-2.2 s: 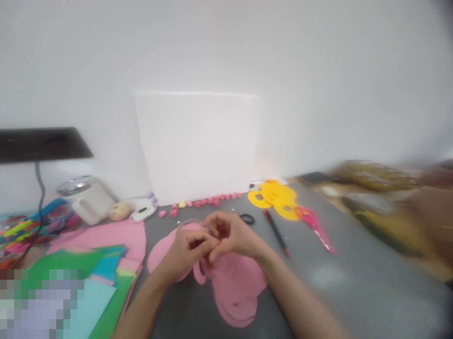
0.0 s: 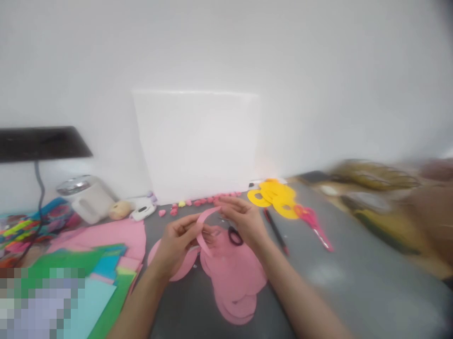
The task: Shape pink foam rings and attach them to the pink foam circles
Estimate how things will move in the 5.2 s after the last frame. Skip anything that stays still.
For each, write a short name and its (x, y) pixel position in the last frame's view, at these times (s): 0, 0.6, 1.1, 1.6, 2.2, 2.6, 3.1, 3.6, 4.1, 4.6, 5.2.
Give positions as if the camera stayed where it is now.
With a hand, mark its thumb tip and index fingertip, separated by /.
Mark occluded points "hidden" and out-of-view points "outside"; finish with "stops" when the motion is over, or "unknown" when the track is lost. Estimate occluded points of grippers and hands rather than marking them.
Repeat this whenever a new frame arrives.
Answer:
right hand: (221, 207)/(220, 200) (219, 213)/(225, 216) (220, 213)/(224, 215) (220, 214)/(221, 209) (217, 216)/(222, 217) (216, 216)/(219, 216) (217, 218)/(219, 216) (217, 217)/(216, 215) (217, 219)/(218, 216) (217, 217)/(214, 215) (216, 217)/(221, 217)

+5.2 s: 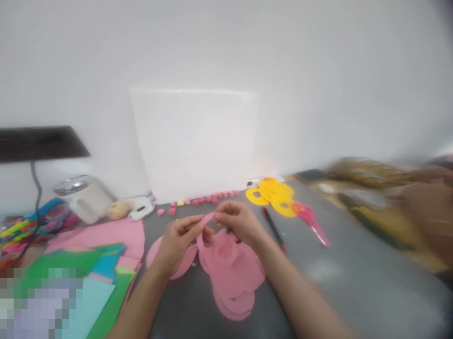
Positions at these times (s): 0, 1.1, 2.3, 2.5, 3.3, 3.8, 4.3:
pink foam spiral strip: (205, 228) (205, 227) (206, 228) (206, 228) (210, 228) (210, 228) (214, 220)
left hand: (206, 223)/(213, 223) (206, 223)/(212, 226) (205, 223)/(211, 224) (205, 223)/(210, 225) (205, 223)/(209, 223) (204, 223)/(208, 221) (204, 223)/(208, 214)
right hand: (214, 215)/(219, 216) (216, 213)/(218, 210) (217, 212)/(219, 209) (218, 211)/(217, 207) (216, 213)/(218, 212) (218, 211)/(220, 209) (219, 208)/(217, 206)

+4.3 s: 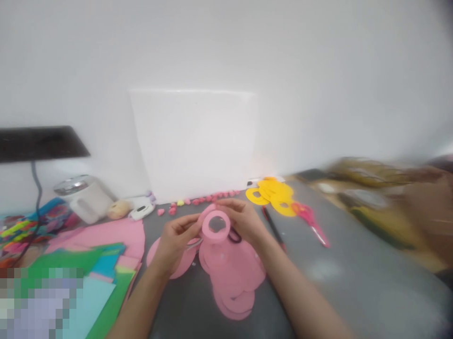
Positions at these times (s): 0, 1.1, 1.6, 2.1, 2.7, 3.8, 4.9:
left hand: (204, 222)/(208, 213) (206, 222)/(209, 216) (206, 223)/(209, 216) (206, 221)/(209, 213) (207, 223)/(211, 217) (204, 221)/(206, 227) (205, 222)/(209, 226)

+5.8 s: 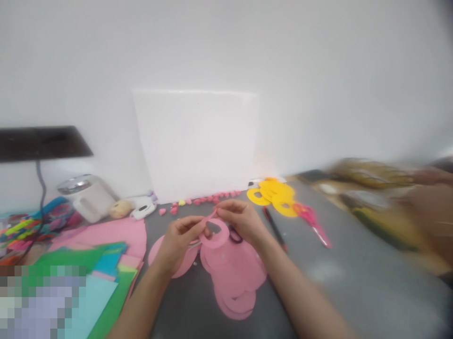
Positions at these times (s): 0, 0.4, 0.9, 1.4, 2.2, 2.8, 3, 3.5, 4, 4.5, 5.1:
right hand: (218, 212)/(218, 210) (218, 212)/(217, 210) (217, 214)/(220, 212) (219, 210)/(217, 207) (218, 213)/(216, 211) (216, 219)/(218, 217) (216, 217)/(215, 214) (216, 218)/(215, 215) (216, 218)/(215, 215) (216, 217)/(216, 213) (213, 223)/(215, 220)

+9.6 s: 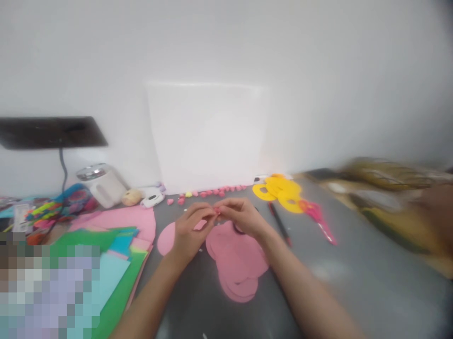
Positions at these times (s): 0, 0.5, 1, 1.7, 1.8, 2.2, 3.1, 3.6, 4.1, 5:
left hand: (215, 217)/(218, 217) (214, 217)/(219, 217) (219, 215)/(217, 213) (216, 213)/(214, 212) (215, 213)/(213, 212) (215, 213)/(214, 212) (214, 211)/(212, 209) (213, 211)/(212, 210) (215, 214)/(214, 214) (214, 213)/(213, 207)

